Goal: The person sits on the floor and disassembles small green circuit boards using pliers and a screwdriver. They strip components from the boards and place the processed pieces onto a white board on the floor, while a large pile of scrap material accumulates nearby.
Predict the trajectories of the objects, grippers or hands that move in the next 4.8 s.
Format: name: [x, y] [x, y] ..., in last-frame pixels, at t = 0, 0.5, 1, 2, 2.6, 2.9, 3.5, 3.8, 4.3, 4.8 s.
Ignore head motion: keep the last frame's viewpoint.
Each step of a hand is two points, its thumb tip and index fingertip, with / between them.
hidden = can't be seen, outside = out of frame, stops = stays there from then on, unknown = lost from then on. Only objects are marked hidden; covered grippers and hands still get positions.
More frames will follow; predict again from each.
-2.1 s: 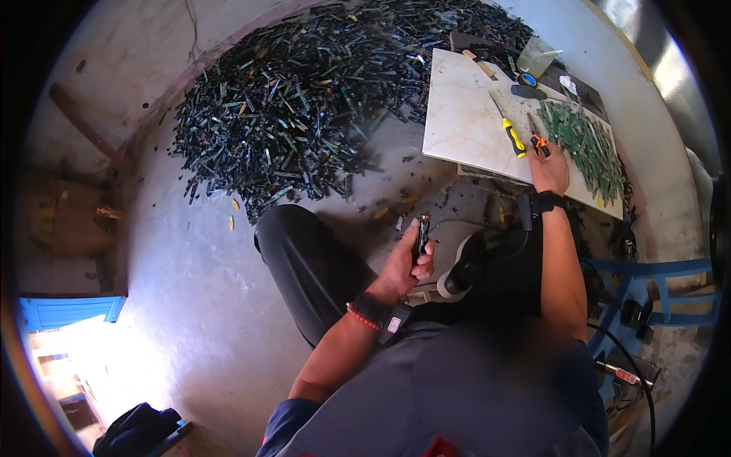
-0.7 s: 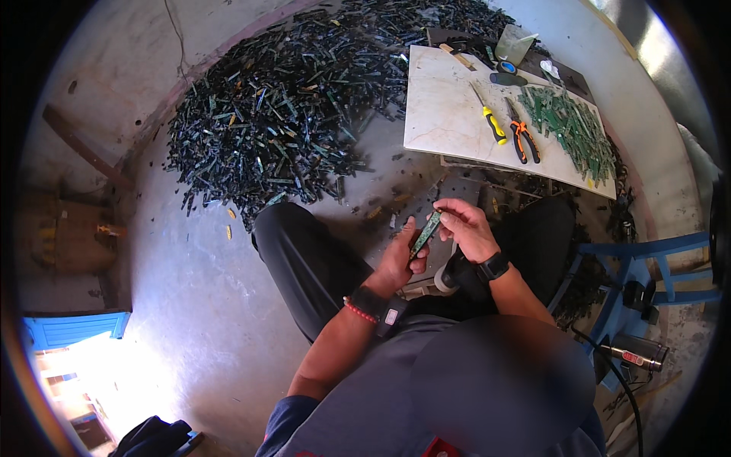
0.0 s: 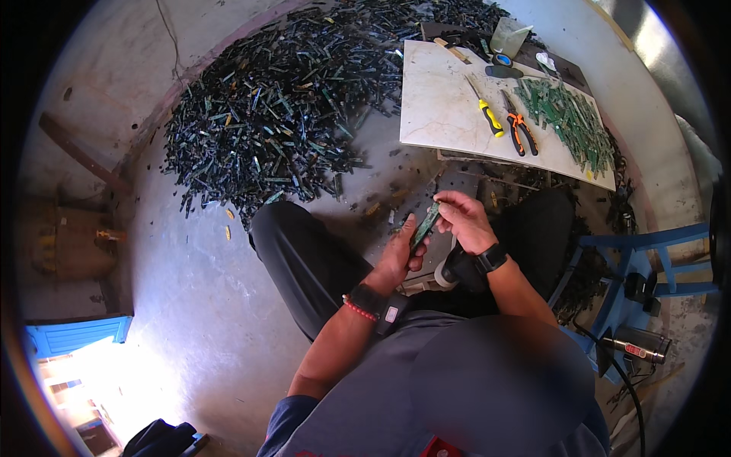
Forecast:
green circuit board in black casing: [425, 225] [435, 216] [438, 214] [435, 216] [441, 215] [436, 230] [411, 230] [414, 228] [437, 216] [427, 221]
left hand: [409, 215]/[424, 240] [417, 218]/[423, 242] [426, 224]/[421, 243] [414, 217]/[424, 246] [417, 218]/[424, 246] [421, 220]/[427, 243] [407, 215]/[419, 242] [406, 216]/[420, 238] [409, 215]/[418, 243] [417, 218]/[425, 245]
right hand: [441, 205]/[436, 200] [456, 197]/[450, 189] [459, 200]/[452, 188] [457, 197]/[450, 190] [459, 194]/[452, 186] [444, 201]/[439, 197] [428, 214]/[421, 207] [414, 254]/[419, 224] [458, 207]/[447, 207] [448, 203]/[436, 206]

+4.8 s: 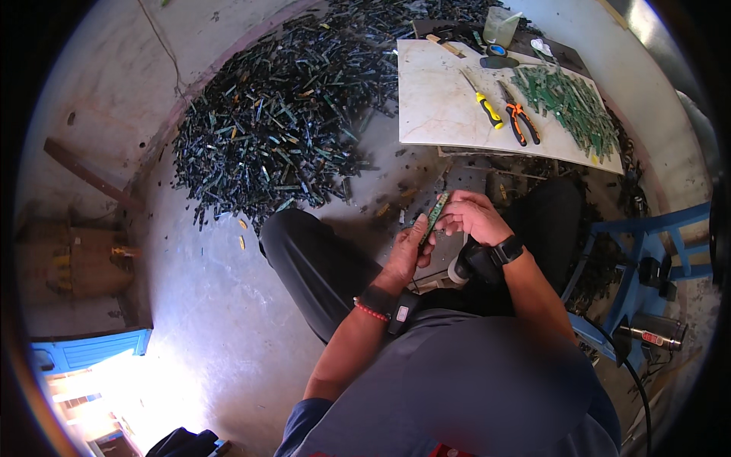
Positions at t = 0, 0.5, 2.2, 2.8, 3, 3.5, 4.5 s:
green circuit board in black casing: [433, 218] [436, 219] [434, 223] [433, 225] [435, 226] [428, 224] [424, 233]
left hand: [423, 216]/[432, 243] [424, 216]/[432, 244] [418, 219]/[426, 250] [411, 215]/[423, 251] [410, 214]/[423, 250] [392, 207]/[424, 236] [410, 209]/[430, 229]
right hand: [452, 199]/[441, 203] [454, 199]/[445, 195] [455, 203]/[446, 200] [457, 208]/[448, 202] [458, 213]/[450, 206] [452, 232]/[449, 216] [424, 243]/[428, 226]

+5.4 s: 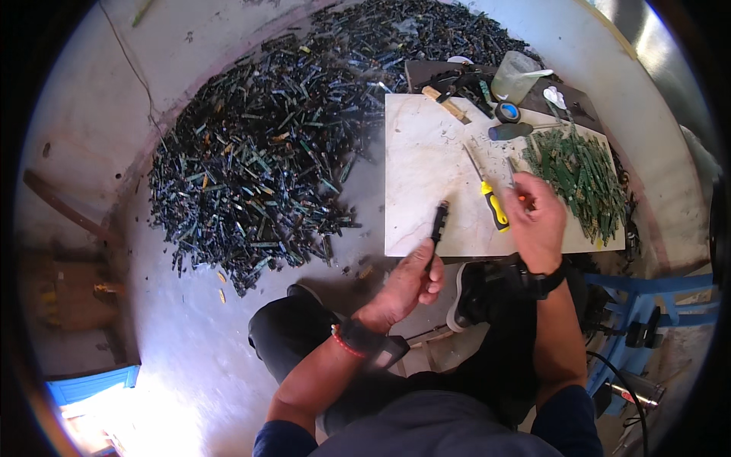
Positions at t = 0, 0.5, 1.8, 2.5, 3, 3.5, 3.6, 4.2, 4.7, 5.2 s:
green circuit board in black casing: [436, 231] [450, 230] [449, 232] [453, 239] [459, 247] [463, 251] [463, 251] [462, 251] stops
yellow-handled screwdriver: [488, 192] [490, 188] [493, 239] [505, 242] [503, 249] [504, 253] [505, 252] [491, 263] [479, 272] [476, 275]
left hand: [424, 241]/[432, 275] [452, 247]/[447, 283] [451, 253]/[444, 286] [454, 261]/[444, 292] [455, 269]/[443, 283] [459, 273]/[448, 289] [458, 272]/[446, 288] [453, 275]/[436, 284] [451, 274]/[434, 282] [445, 275]/[429, 281]
right hand: [504, 197]/[512, 183] [501, 212]/[508, 202] [511, 232]/[521, 227] [528, 236]/[533, 231] [527, 243]/[533, 239] [527, 247]/[533, 243] [528, 247]/[533, 243] [511, 264]/[517, 260] [497, 278]/[500, 273] [495, 276]/[500, 274]

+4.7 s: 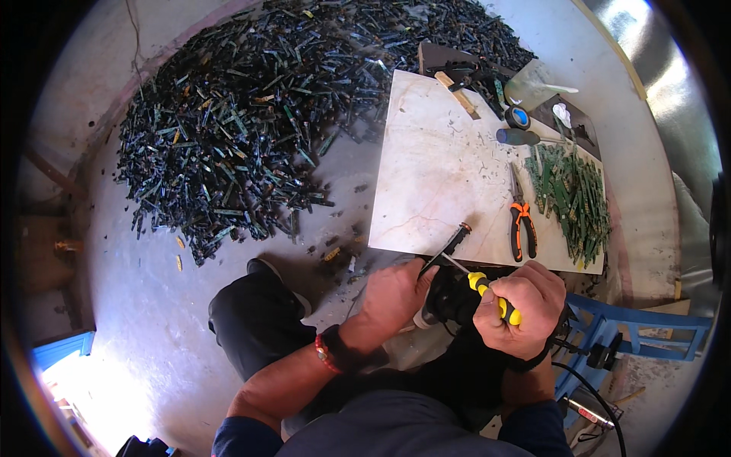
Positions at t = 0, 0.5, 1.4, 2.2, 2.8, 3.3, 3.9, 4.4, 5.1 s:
green circuit board in black casing: [447, 249] [443, 249] [441, 236] [444, 240] [442, 238] [443, 233] [436, 226] [428, 225] [427, 228]
yellow-handled screwdriver: [479, 281] [474, 283] [515, 252] [507, 249] [505, 238] [508, 242] [495, 248] [499, 235] [489, 240]
left hand: [434, 273]/[414, 279] [428, 273]/[409, 277] [431, 259]/[414, 288] [433, 262]/[414, 289] [436, 261]/[411, 287] [439, 255]/[415, 273] [436, 248]/[415, 267] stops
right hand: [495, 290]/[504, 287] [492, 287]/[500, 287] [541, 256]/[546, 254] [527, 257]/[535, 255] [526, 239]/[534, 237] [526, 251]/[522, 237] [510, 263]/[505, 249] [511, 242]/[501, 234] [501, 252]/[497, 236]

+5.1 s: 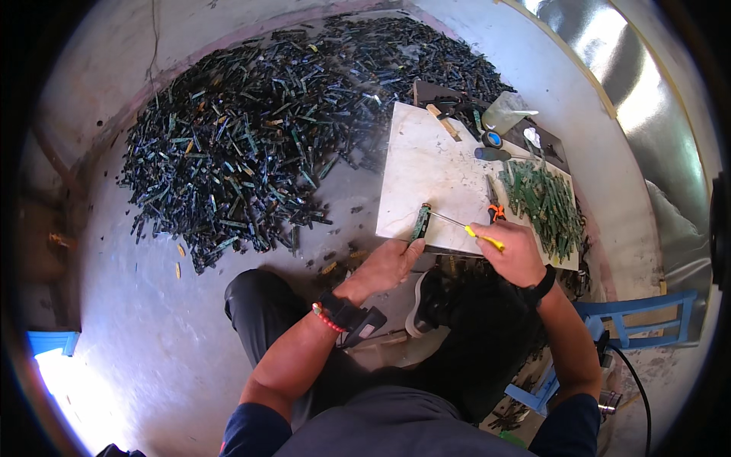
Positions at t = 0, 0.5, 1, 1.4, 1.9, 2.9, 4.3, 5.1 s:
yellow-handled screwdriver: [472, 231] [480, 228] [480, 225] [476, 224] [477, 220] [459, 210] [478, 219] [469, 212]
left hand: [425, 241]/[403, 273] [426, 240]/[409, 271] [425, 234]/[410, 265] [426, 236]/[410, 266] [428, 241]/[412, 269] [425, 246]/[406, 271] [422, 230]/[410, 259] [419, 225]/[407, 258]
right hand: [482, 240]/[478, 227] [489, 237]/[482, 226] [492, 232]/[486, 221] [489, 229]/[483, 220] [489, 226]/[483, 220] [475, 210]/[469, 207] [489, 223]/[485, 215] [481, 217]/[475, 209]

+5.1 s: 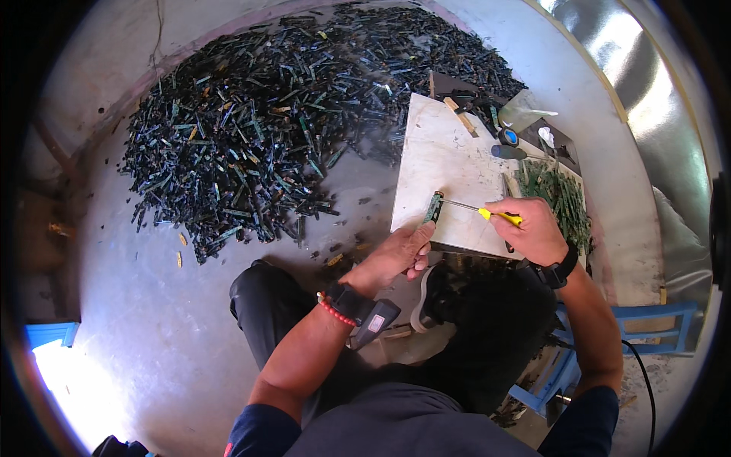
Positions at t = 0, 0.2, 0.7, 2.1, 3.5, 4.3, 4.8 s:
green circuit board in black casing: [433, 211] [431, 211] [431, 210] [444, 224] [434, 215] [441, 219] [441, 223]
yellow-handled screwdriver: [485, 213] [483, 210] [469, 191] [485, 205] [479, 202] [488, 205] [471, 196]
left hand: [434, 223]/[420, 256] [433, 225]/[420, 257] [431, 223]/[421, 257] [442, 236]/[421, 264] [435, 230]/[420, 263] [439, 233]/[426, 264] [441, 235]/[422, 271]
right hand: [498, 218]/[492, 209] [496, 215]/[489, 207] [483, 192]/[478, 187] [496, 206]/[492, 199] [494, 206]/[489, 201] [496, 206]/[493, 201] [483, 194]/[482, 191]

